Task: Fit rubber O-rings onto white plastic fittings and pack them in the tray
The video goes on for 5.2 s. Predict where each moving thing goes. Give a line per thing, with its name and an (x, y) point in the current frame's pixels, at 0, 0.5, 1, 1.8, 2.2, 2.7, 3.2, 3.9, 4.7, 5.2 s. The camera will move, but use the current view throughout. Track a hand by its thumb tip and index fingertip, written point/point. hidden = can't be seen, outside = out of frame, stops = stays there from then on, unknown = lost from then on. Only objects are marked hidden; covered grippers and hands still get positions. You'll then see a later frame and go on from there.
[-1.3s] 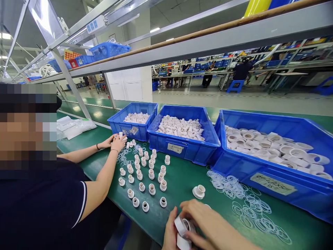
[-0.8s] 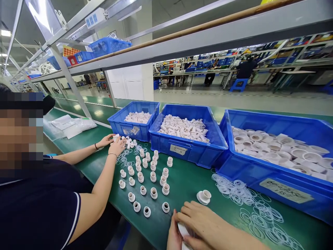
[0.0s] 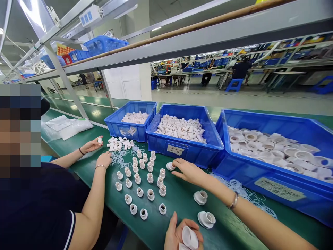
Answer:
handful of white plastic collars: (189, 239) (188, 246) outside (186, 248) outside outside hidden hidden hidden hidden
white plastic fitting: (171, 166) (208, 202) (208, 200) (208, 200) (208, 200) (208, 200) (208, 200) (208, 200) hidden hidden
white plastic fitting: (162, 173) (162, 173) (162, 173) (163, 171) (164, 173) (187, 182) (187, 182) (187, 182) hidden hidden
white plastic fitting: hidden hidden hidden hidden hidden hidden (175, 199) (195, 240) hidden hidden
handful of white plastic fittings: hidden hidden hidden hidden hidden hidden hidden hidden (212, 205) (246, 239)
left hand: (174, 211)/(195, 226) (175, 210)/(195, 224) (177, 211)/(197, 227) (175, 211)/(197, 228) (175, 212)/(197, 227) (178, 212)/(194, 225) (178, 212)/(195, 224) (147, 202)/(155, 211) (211, 186)/(213, 188) (245, 215)/(247, 219)
right hand: (173, 171)/(174, 169) (200, 205)/(202, 208) unknown

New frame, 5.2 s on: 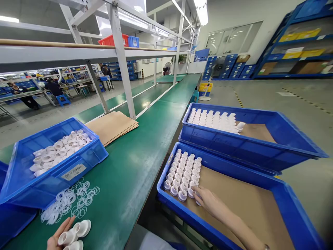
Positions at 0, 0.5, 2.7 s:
handful of white plastic fittings: (74, 235) (76, 239) (94, 230)
white plastic fitting: (192, 191) (181, 198) hidden
left hand: (55, 231)/(72, 217) (56, 234)/(73, 216) (96, 229)/(95, 221)
right hand: (195, 193)/(194, 197) (179, 198)/(178, 198) (160, 172)/(158, 169)

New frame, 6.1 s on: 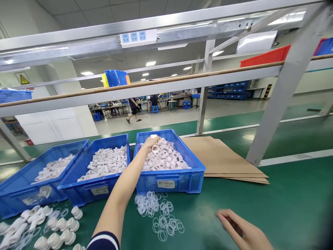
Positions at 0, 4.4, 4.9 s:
handful of white plastic collars: (155, 144) outside outside
white plastic fitting: hidden (63, 222) (98, 231)
left hand: (162, 137)/(160, 140) outside outside
right hand: (213, 212)/(212, 212) (59, 229)/(65, 227) (95, 231)/(104, 229)

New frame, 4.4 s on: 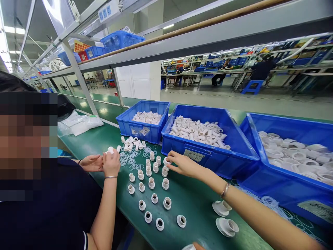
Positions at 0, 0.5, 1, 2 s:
handful of white plastic collars: (189, 247) outside outside outside
white plastic fitting: (168, 161) (203, 190) (218, 202) (218, 202)
left hand: (116, 155)/(121, 152) (187, 236)/(184, 231) (191, 238)/(188, 246) (185, 216)/(193, 222)
right hand: (167, 164)/(167, 165) (203, 189)/(207, 192) outside (210, 234)/(207, 233)

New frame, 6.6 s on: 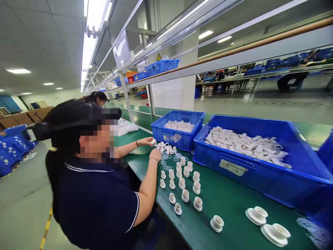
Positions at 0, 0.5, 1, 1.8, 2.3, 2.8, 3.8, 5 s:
handful of white plastic collars: hidden hidden outside outside outside (201, 241) hidden hidden
white plastic fitting: (217, 223) (219, 224) (216, 224) (233, 230) (249, 235) (249, 235) (249, 235) hidden
white plastic fitting: (198, 203) (198, 203) (198, 203) (198, 203) (200, 204) (219, 214) (219, 214) hidden
white plastic collar: hidden hidden hidden (215, 218) (200, 205) (218, 216) (218, 216) hidden

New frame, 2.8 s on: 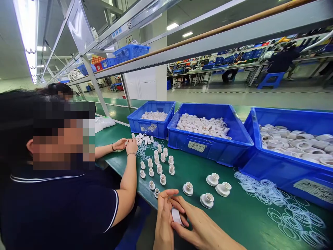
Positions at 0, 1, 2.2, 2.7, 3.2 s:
handful of white plastic fittings: hidden hidden (267, 218) (262, 214) (257, 212)
left hand: (163, 201)/(173, 193) (169, 197)/(173, 191) (276, 204)/(272, 209) unknown
right hand: (177, 221)/(170, 209) (189, 213)/(189, 212) unknown

